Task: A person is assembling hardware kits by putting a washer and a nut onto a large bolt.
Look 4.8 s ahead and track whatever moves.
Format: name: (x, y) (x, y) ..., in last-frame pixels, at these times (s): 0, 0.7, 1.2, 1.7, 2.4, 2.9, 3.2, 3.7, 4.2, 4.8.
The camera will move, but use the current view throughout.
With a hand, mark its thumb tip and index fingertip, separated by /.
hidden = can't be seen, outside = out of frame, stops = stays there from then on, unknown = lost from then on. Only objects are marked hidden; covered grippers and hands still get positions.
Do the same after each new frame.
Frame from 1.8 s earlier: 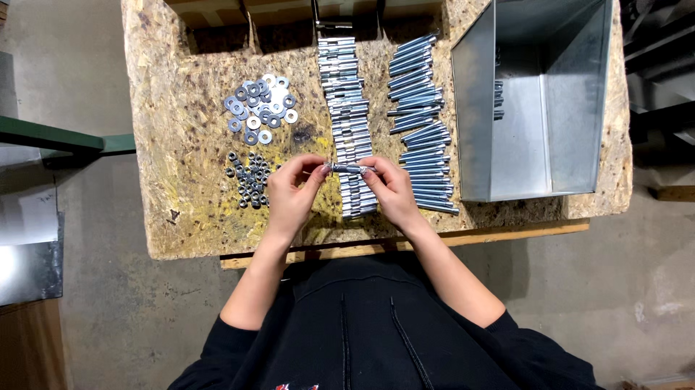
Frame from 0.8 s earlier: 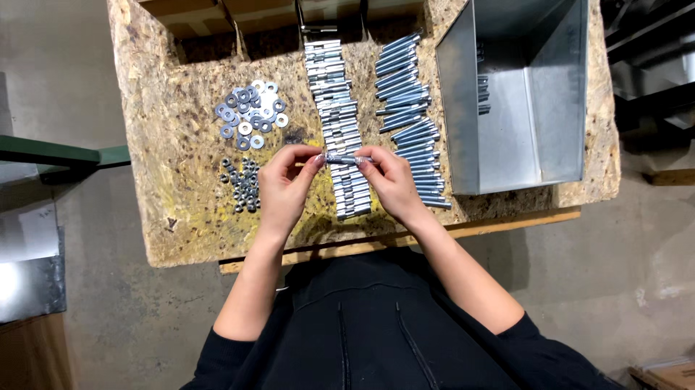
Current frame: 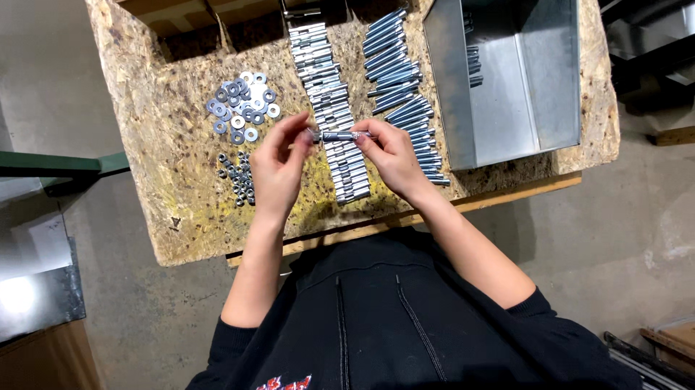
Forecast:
sleeved bolt with washer: (342, 136) (343, 135) (345, 140) (372, 135) (415, 120) (473, 115) (496, 111) (456, 115) (453, 100) (453, 99)
small hex nut: (315, 138) (318, 135) (321, 139) (349, 133) (395, 120) (456, 113) (480, 110) hidden hidden hidden
left hand: (315, 136)/(314, 117) (315, 133)/(316, 119) (317, 132)/(321, 134) (348, 134)/(349, 122) (393, 111)/(392, 115) (453, 106)/(455, 108) (482, 105)/(481, 99) (425, 108)/(433, 111) (427, 108)/(428, 112) (426, 114)/(429, 118)
right hand: (357, 134)/(348, 133) (361, 134)/(350, 133) (362, 137)/(353, 137) (388, 134)/(376, 135) (433, 114)/(422, 122) (490, 106)/(479, 127) (506, 119)/(503, 111) (464, 114)/(465, 107) (464, 101)/(465, 88) (471, 96)/(460, 95)

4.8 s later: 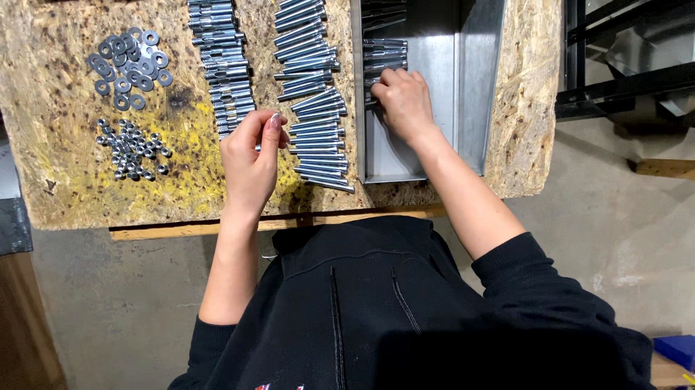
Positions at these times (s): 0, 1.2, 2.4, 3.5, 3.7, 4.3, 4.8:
left hand: (275, 119)/(285, 123) (278, 127)/(286, 131) (277, 137)/(285, 142) (275, 139)/(283, 143) (275, 140)/(284, 142) (277, 139)/(285, 143) (309, 191)/(311, 179)
right hand: (392, 97)/(380, 94) (374, 97)/(383, 94) (378, 95)/(384, 93) (373, 97)/(382, 90) (372, 96)/(383, 89) (373, 97)/(383, 85) (401, 94)/(399, 88)

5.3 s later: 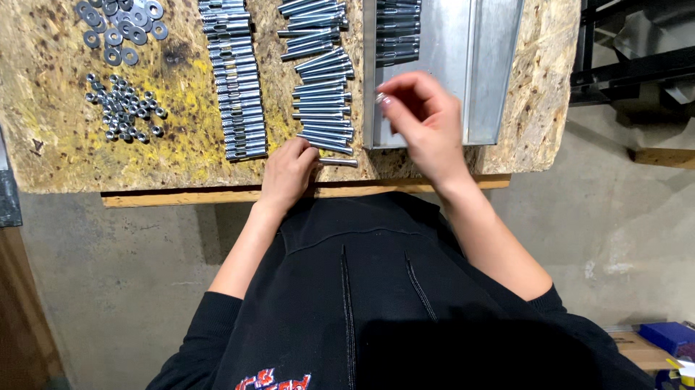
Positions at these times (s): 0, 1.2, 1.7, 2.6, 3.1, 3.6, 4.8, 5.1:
long steel bolt: (335, 161) (272, 74) (262, 55) (180, 35) (185, 40) (192, 55) (221, 66) (208, 65)
slotted metal sleeve: hidden hidden (230, 43) (174, 42) (154, 40) (164, 52) (230, 69) (219, 69)
flat steel washer: (129, 56) (129, 56) (129, 56) (129, 56) (129, 56) (129, 56) (148, 60) (153, 63)
left hand: (316, 159)/(311, 157) (210, 43)/(204, 29) (225, 37)/(208, 30) (151, 50)/(156, 43) (132, 45)/(137, 36) (140, 48)/(149, 42) (149, 72)/(134, 54) (154, 68)/(141, 57)
right hand: (383, 97)/(380, 91) (296, 73)/(295, 93) (287, 55)/(281, 74) (205, 48)/(217, 46) (208, 51)/(224, 48) (210, 59)/(215, 54) (247, 66)/(238, 62) (233, 66)/(223, 61)

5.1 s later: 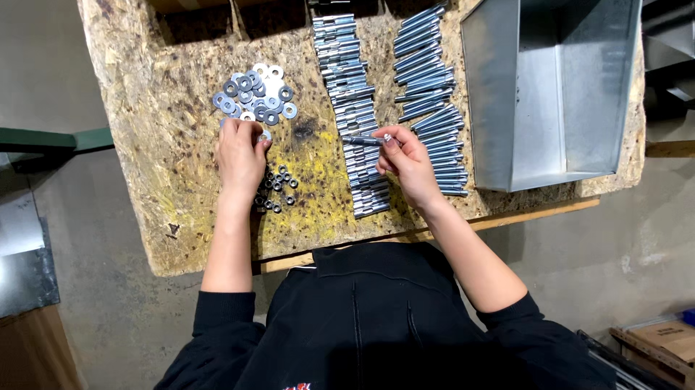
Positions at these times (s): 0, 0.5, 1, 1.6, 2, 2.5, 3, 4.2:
long steel bolt: (371, 141) (355, 126) (344, 129) (354, 139) (377, 144) (394, 151) (390, 162) (369, 165)
slotted metal sleeve: (370, 141) (356, 126) (341, 129) (354, 139) (376, 144) (393, 151) (387, 162) (366, 165)
flat steel washer: (264, 136) (302, 126) (316, 125) (333, 135) (358, 141) (373, 147) (365, 161) (343, 164)
small hex nut: hidden hidden hidden hidden hidden (293, 173) (356, 164) (343, 171)
left hand: (267, 142)/(258, 133) (299, 133)/(290, 132) (313, 134)/(306, 131) (281, 162)/(284, 157) (284, 189)/(276, 173) (297, 178)/(294, 173) (359, 170)/(356, 155) (344, 173)/(345, 155)
right hand: (387, 138)/(372, 133) (375, 125)/(360, 118) (362, 125)/(347, 118) (373, 139)/(357, 130) (395, 141)/(381, 132) (412, 150)/(399, 142) (412, 160)/(396, 150) (390, 160)/(373, 154)

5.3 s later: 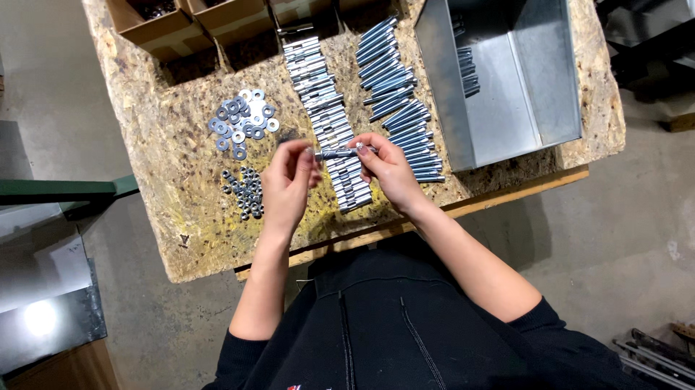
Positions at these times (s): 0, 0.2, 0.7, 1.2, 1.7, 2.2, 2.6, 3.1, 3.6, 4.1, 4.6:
long steel bolt: (343, 153) (354, 149) (412, 122) (474, 109) (486, 112) (451, 124) (453, 113) (459, 110) (477, 104) stops
slotted metal sleeve: (341, 153) (351, 150) (407, 123) (466, 111) (482, 114) (447, 125) (449, 114) (455, 111) (478, 104) stops
flat steel washer: (323, 154) (332, 152) (389, 125) (448, 113) (472, 114) hidden hidden hidden hidden hidden hidden
small hex nut: (317, 155) (328, 153) (389, 123) (452, 111) (467, 115) hidden hidden hidden hidden hidden hidden
long steel bolt: (430, 180) (430, 180) (430, 180) (430, 180) (430, 180) (430, 180) (430, 180) (428, 178) (425, 183) (395, 164) (381, 120)
left hand: (313, 156)/(314, 142) (324, 151)/(327, 147) (390, 126)/(392, 121) (450, 107)/(448, 122) (480, 119)/(472, 126) (418, 118)/(428, 127) (402, 128)/(410, 137) (407, 186)/(407, 178) (408, 190)/(402, 186) (379, 172)/(372, 172) (317, 128)/(311, 117)
right hand: (361, 146)/(350, 141) (369, 143)/(357, 138) (433, 111)/(418, 114) (490, 98)/(477, 103) (491, 121)/(492, 114) (456, 124)/(458, 118) (458, 115)/(465, 105) (467, 115)/(470, 99) (507, 69)/(508, 71) (405, 170)/(400, 156) (399, 127)/(390, 127)

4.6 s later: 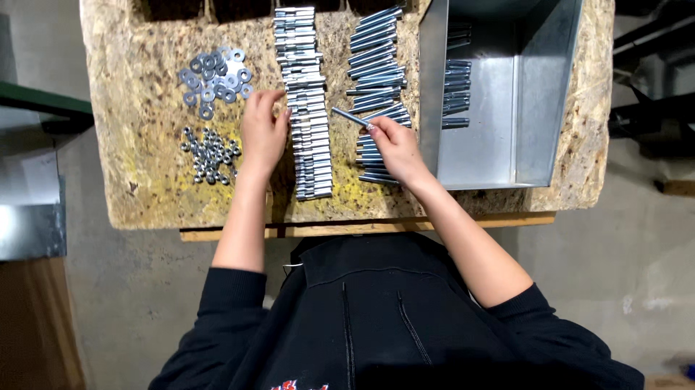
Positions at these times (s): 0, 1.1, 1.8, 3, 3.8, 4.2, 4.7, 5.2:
long steel bolt: (353, 118) (312, 89) (239, 140) (283, 150) (257, 133) (272, 132) (270, 144) (259, 151)
slotted metal sleeve: hidden (266, 86) (240, 139) (283, 150) (257, 134) (273, 132) (270, 144) (257, 150)
flat steel washer: (205, 113) (205, 113) (205, 113) (202, 117) (218, 124) (253, 126) (250, 140) (237, 150)
small hex nut: hidden hidden hidden hidden hidden hidden (231, 164) (232, 149)
left hand: (288, 108)/(285, 95) (249, 92)/(246, 86) (229, 149)/(228, 137) (208, 123)/(194, 112) (224, 134)/(222, 131) (211, 139)/(208, 128) (242, 170)/(235, 164) (232, 150)/(234, 146)
right hand: (372, 129)/(363, 126) (334, 96)/(329, 94) (260, 129)/(239, 124) (299, 153)/(291, 150) (274, 136)/(269, 136) (288, 136)/(280, 134) (286, 146)/(279, 143) (276, 151)/(269, 146)

